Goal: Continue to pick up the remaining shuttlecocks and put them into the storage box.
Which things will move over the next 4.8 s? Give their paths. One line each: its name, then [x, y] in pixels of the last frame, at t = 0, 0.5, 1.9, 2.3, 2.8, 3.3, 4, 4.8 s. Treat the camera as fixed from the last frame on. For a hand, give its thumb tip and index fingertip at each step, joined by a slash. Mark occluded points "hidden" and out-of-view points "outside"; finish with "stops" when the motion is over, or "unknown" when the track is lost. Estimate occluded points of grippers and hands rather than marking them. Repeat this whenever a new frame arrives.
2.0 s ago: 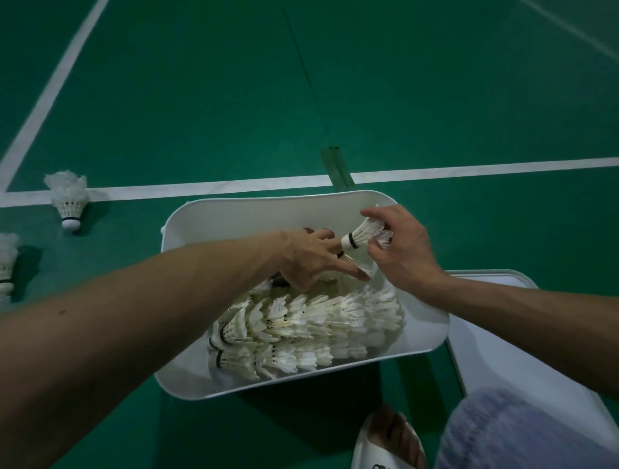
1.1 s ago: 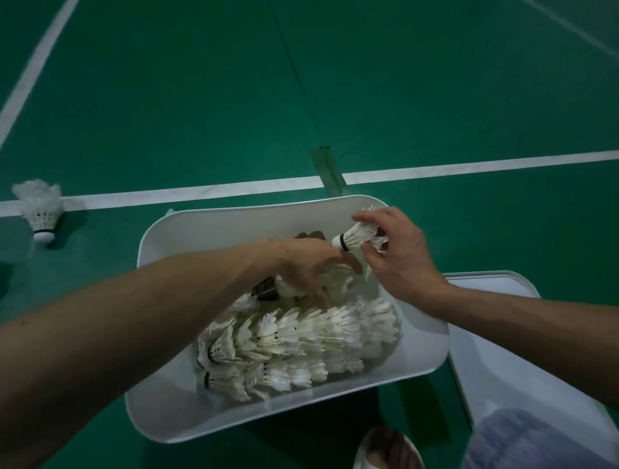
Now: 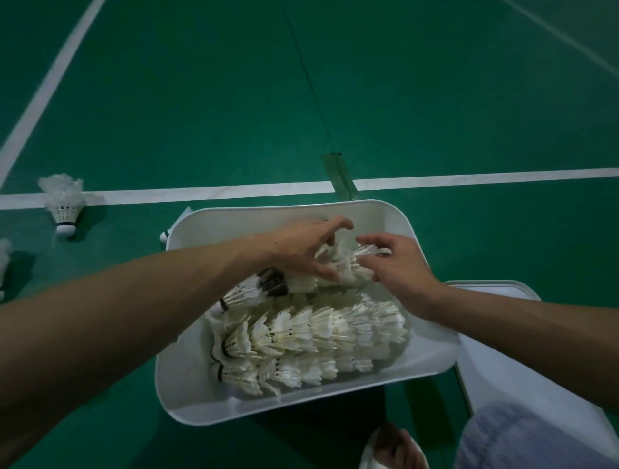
shuttlecock stack with one dark shuttlecock: [295, 278] [294, 278] [311, 280] stops
bluish-white shuttlecock: [176, 225] [176, 225] [176, 225] [176, 225] [176, 225] [164, 243] [74, 224] [221, 388]
ragged white shuttlecock: hidden [71, 362] [71, 362] [71, 362] [71, 362] [13, 333] outside [114, 169]
white shuttlecock with black band: hidden hidden hidden hidden hidden hidden outside [160, 233]
left hand: [342, 277]/[352, 226] [222, 317]/[283, 251] [216, 247]/[219, 216] [64, 326]/[80, 277] [62, 360]/[93, 301] [2, 359]/[15, 332] [5, 293]/outside [139, 227]/[143, 183]
right hand: [358, 256]/[355, 235] [344, 268]/[342, 246] [258, 257]/[264, 226] [118, 232]/[123, 202] [166, 235]/[164, 206] [159, 240]/[173, 226] [108, 225]/[95, 192] [249, 388]/[237, 358]

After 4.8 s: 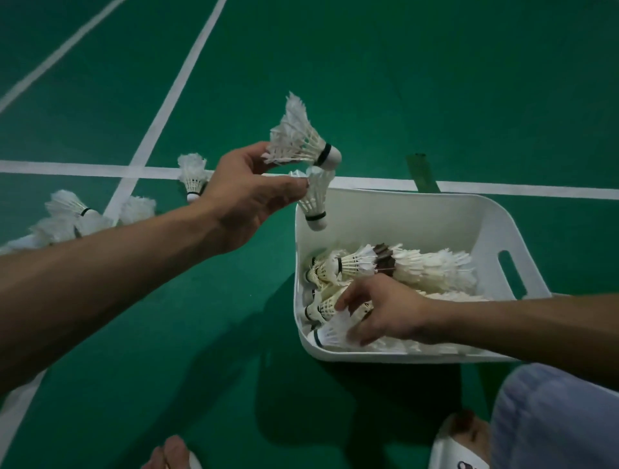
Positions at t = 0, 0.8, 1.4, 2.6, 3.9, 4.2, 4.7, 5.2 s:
ragged white shuttlecock: [302, 141] [352, 171] [358, 178] [359, 256] [350, 335] [359, 334] hidden hidden
white shuttlecock with black band: [314, 196] [352, 228] [370, 261] [346, 334] [346, 334] [346, 334] hidden hidden
left hand: [302, 189]/[305, 156] [345, 216]/[349, 184] [364, 203]/[350, 190] [355, 274]/[361, 239] [342, 345]/[330, 323] [361, 304]/[366, 277] [220, 218]/[207, 195] [148, 220]/[132, 191]
right hand: [352, 341]/[340, 316] [363, 242]/[382, 208] [359, 267]/[370, 227] [387, 324]/[391, 306] [363, 338]/[354, 316] [374, 295]/[374, 288] [239, 207]/[247, 196] [200, 191]/[197, 157]

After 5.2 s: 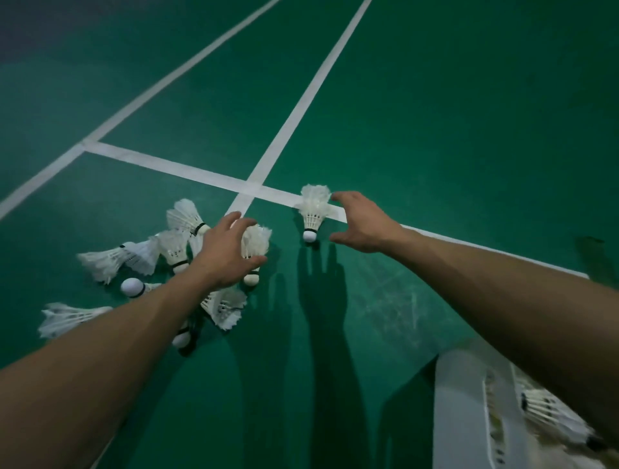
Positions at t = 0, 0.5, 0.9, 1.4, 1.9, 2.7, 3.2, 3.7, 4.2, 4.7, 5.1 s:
white shuttlecock with white cork: [313, 214] [309, 225] [328, 267] [505, 302] outside outside outside outside outside outside outside
white feather shuttlecock: hidden hidden hidden [540, 282] outside outside outside outside outside outside hidden
shuttlecock with green band and cream cork: [254, 253] [265, 278] [290, 297] [436, 360] outside outside outside outside outside outside outside
left hand: [266, 258]/[255, 220] [272, 277]/[267, 238] [301, 290]/[299, 227] [462, 334]/[531, 240] outside outside [615, 427]/outside [616, 440]/outside [605, 430]/outside [612, 434]/outside [618, 443]/outside
right hand: [328, 237]/[332, 194] [310, 230]/[314, 191] [326, 265]/[325, 235] [500, 291]/[512, 269] outside outside outside outside outside outside outside

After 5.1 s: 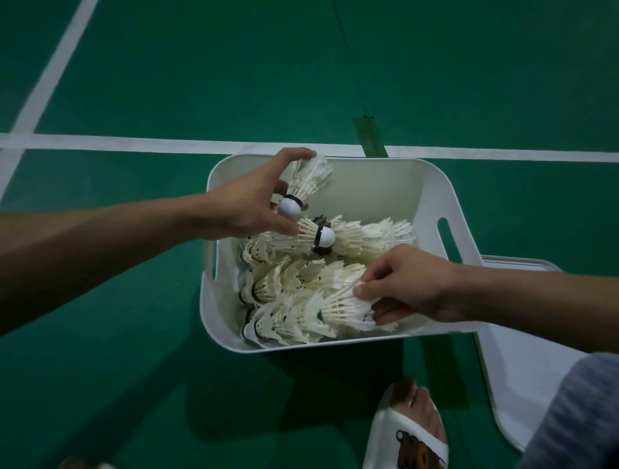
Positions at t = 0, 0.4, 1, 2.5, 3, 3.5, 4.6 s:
white shuttlecock with white cork: [306, 185] [314, 192] [335, 203] [331, 240] [373, 268] [399, 313] [375, 313]
white shuttlecock with black band: [309, 235] [317, 238] [347, 255] [357, 313] [360, 319] [360, 319] hidden
left hand: [299, 233]/[318, 156] [310, 239]/[326, 161] [333, 247]/[338, 183] [338, 253]/[343, 211] [380, 283]/[371, 233] [267, 339]/[353, 305] [284, 324]/[355, 297]
right hand: [355, 298]/[357, 301] [341, 303]/[350, 315] [337, 277]/[355, 229] [367, 317]/[367, 317] [370, 282]/[367, 238] [403, 315]/[399, 297] [389, 326]/[369, 286]

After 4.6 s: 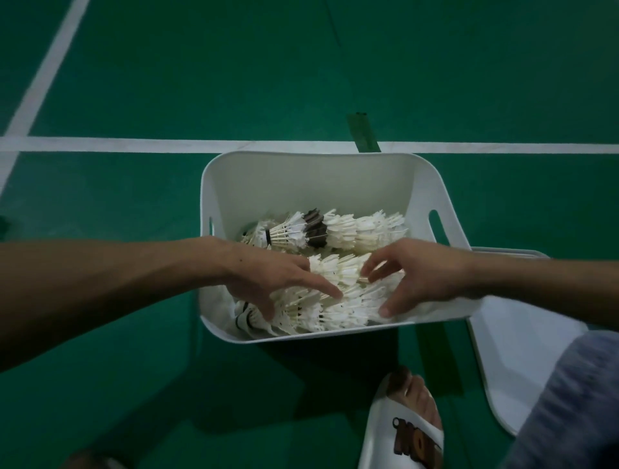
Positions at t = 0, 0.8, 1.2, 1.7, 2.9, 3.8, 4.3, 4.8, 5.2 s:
white shuttlecock with black band: hidden outside outside outside [75, 264] [90, 204] [213, 130] [268, 186] [255, 206]
white shuttlecock with black band: hidden hidden outside outside [57, 288] [79, 244] [151, 135] [211, 135] [223, 142]
white shuttlecock with black band: hidden hidden outside hidden outside outside [27, 124] [139, 120] [151, 125]
left hand: [277, 317]/[346, 290] [154, 194]/[149, 157] outside outside [9, 310]/[27, 248] [39, 254]/[38, 231] [103, 130]/[93, 105] [179, 128]/[176, 108] [191, 135]/[189, 114]
right hand: [378, 316]/[359, 279] [188, 177]/[196, 140] [3, 230]/[16, 192] outside [62, 283]/[69, 240] [99, 214]/[93, 183] [231, 151]/[234, 99] [273, 198]/[274, 171] [257, 214]/[257, 188]

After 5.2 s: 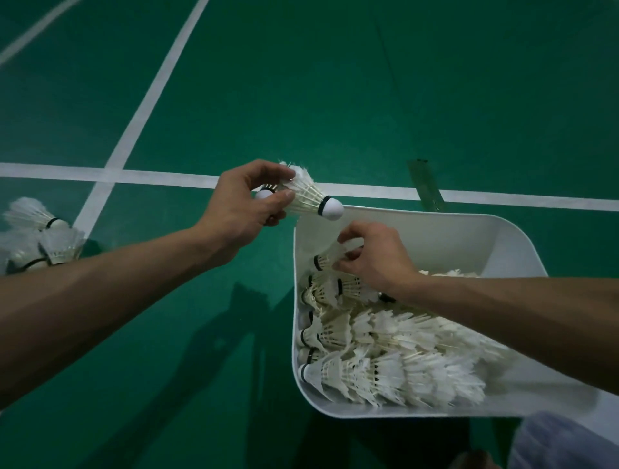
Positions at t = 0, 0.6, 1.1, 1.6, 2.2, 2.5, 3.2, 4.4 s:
white shuttlecock with black band: [334, 258] [332, 270] [322, 295] [321, 310] [326, 310] [326, 310] hidden hidden
white shuttlecock with black band: [310, 195] [313, 195] [313, 199] [319, 214] [348, 253] [354, 268] [330, 293] hidden
white shuttlecock with black band: [271, 191] [270, 194] [274, 197] [280, 211] [340, 238] [339, 221] [321, 235] [367, 288]
left hand: [292, 194]/[296, 177] [293, 196]/[297, 179] [296, 200]/[300, 182] [304, 215]/[311, 198] [350, 247]/[369, 234] [320, 213]/[349, 193] [305, 240]/[309, 218] [329, 323]/[332, 265]
right hand: [335, 266]/[336, 240] [342, 281]/[342, 248] [304, 322]/[311, 290] [316, 337]/[323, 286] [353, 277]/[366, 229] [357, 281]/[357, 237] [337, 317]/[340, 304] [361, 292]/[371, 280]

